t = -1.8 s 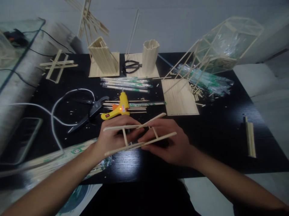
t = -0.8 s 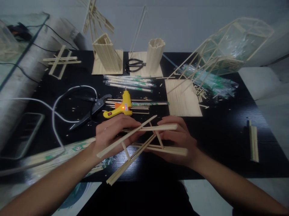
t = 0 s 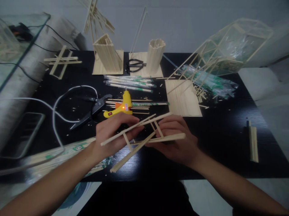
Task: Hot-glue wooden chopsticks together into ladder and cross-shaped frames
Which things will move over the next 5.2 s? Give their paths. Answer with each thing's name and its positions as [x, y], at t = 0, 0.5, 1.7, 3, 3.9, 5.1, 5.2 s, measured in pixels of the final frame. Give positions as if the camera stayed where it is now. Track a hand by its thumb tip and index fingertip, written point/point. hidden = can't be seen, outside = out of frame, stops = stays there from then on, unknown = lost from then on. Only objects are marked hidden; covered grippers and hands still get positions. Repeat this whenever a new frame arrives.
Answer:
cross-shaped chopstick ladder frame: [142, 137] [141, 134] [146, 123] [144, 129] [151, 114] [154, 109] [159, 106]
left hand: [141, 127]/[138, 121] [139, 126]/[134, 121] [138, 125]/[136, 116] [132, 109]/[131, 100] [133, 114]/[135, 118] [133, 111]/[135, 108] [123, 99]/[128, 99]
right hand: [145, 141]/[155, 137] [147, 140]/[160, 143] [159, 118]/[161, 120] [156, 123]/[160, 128] [168, 109]/[167, 111] [171, 102]/[166, 101] [177, 98]/[171, 99]

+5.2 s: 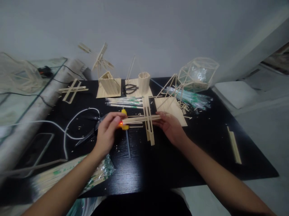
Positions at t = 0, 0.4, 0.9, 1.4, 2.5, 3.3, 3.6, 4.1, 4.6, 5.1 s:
cross-shaped chopstick ladder frame: [147, 119] [156, 111] [155, 110] [151, 110] [150, 126] [148, 142] [148, 144] [146, 148] stops
yellow hot glue gun: [124, 119] [124, 119] [123, 121] [122, 120] [104, 105] [101, 109] [102, 110] [107, 111] [108, 101] [100, 109]
left hand: [120, 117]/[125, 116] [115, 95]/[122, 100] [120, 127]/[117, 123] [118, 127]/[116, 124] [105, 113]/[100, 106] [107, 114]/[103, 109] [108, 115]/[104, 110] [112, 116]/[108, 111] [116, 106]/[116, 111] [109, 112]/[112, 112]
right hand: [160, 113]/[157, 114] [167, 106]/[163, 109] [166, 106]/[162, 108] [162, 110]/[159, 110] [159, 118]/[159, 123] [154, 167]/[142, 163] [153, 167]/[143, 167] [146, 181]/[145, 169] [148, 102]/[147, 100] [143, 81]/[143, 80]

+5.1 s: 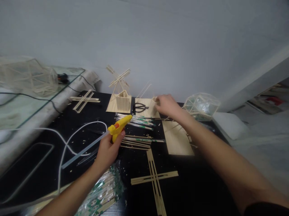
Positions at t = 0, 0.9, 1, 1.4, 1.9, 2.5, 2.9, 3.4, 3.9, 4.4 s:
yellow hot glue gun: [118, 127] [122, 128] [122, 129] [126, 130] stops
left hand: [125, 131]/[125, 130] [125, 132]/[126, 132] [126, 133]/[127, 132] [127, 135]/[128, 135] [128, 135]/[129, 136] stops
right hand: [157, 105]/[156, 103] [133, 93]/[129, 93] [130, 92]/[125, 93] [127, 94]/[125, 94] [126, 96]/[125, 95] [124, 95]/[124, 94] [125, 94]/[125, 92] [123, 96]/[124, 94] [126, 94]/[126, 96] [125, 90]/[122, 90]

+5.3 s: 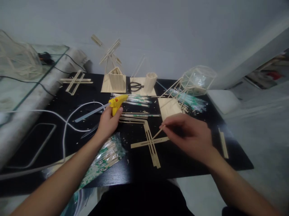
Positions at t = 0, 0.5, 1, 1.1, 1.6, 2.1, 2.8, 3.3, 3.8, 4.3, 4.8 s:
cross-shaped chopstick ladder frame: [151, 143] [151, 143] [151, 143] [151, 143] [151, 143] [151, 142] [158, 121] [139, 116] [138, 116] [139, 120] [140, 124]
short wooden stick: [158, 133] [157, 137] [155, 138] [155, 139] [154, 140] [152, 140] [162, 119] [142, 114] [140, 116] [142, 118] [142, 120]
right hand: [164, 127]/[164, 125] [165, 133]/[161, 135] [160, 135]/[156, 138] [160, 136]/[155, 139] [159, 139]/[155, 142] [158, 140]/[155, 141] [170, 115]/[171, 114] [154, 113]/[154, 113] [153, 118]/[154, 117] [151, 121]/[152, 121] [150, 123]/[150, 121]

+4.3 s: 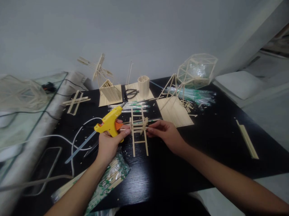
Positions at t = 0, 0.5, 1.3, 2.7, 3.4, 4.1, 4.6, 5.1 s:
right hand: [147, 130]/[150, 129] [146, 132]/[148, 130] [146, 132]/[149, 135] [149, 130]/[150, 132] [151, 126]/[153, 131] [150, 126]/[152, 131] [150, 127]/[150, 130] [150, 127]/[149, 129]

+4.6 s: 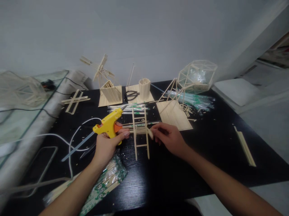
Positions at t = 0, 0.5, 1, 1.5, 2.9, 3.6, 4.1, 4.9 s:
cross-shaped chopstick ladder frame: [141, 132] [141, 132] [140, 131] [140, 132] [151, 118] [153, 117] [162, 109] [141, 133]
yellow hot glue gun: [109, 123] [109, 123] [109, 123] [109, 123] [117, 126] [118, 128] [107, 122] [110, 123]
left hand: [129, 131]/[121, 126] [129, 131]/[122, 125] [129, 131]/[122, 126] [129, 131]/[121, 126] [133, 132]/[129, 129] [135, 140]/[129, 131] [124, 127]/[119, 124] [128, 130]/[121, 125]
right hand: [149, 130]/[149, 133] [150, 130]/[149, 132] [150, 130]/[148, 132] [149, 131]/[148, 132] [158, 120]/[156, 125] [160, 119]/[157, 124] [164, 115]/[160, 117] [150, 130]/[151, 135]

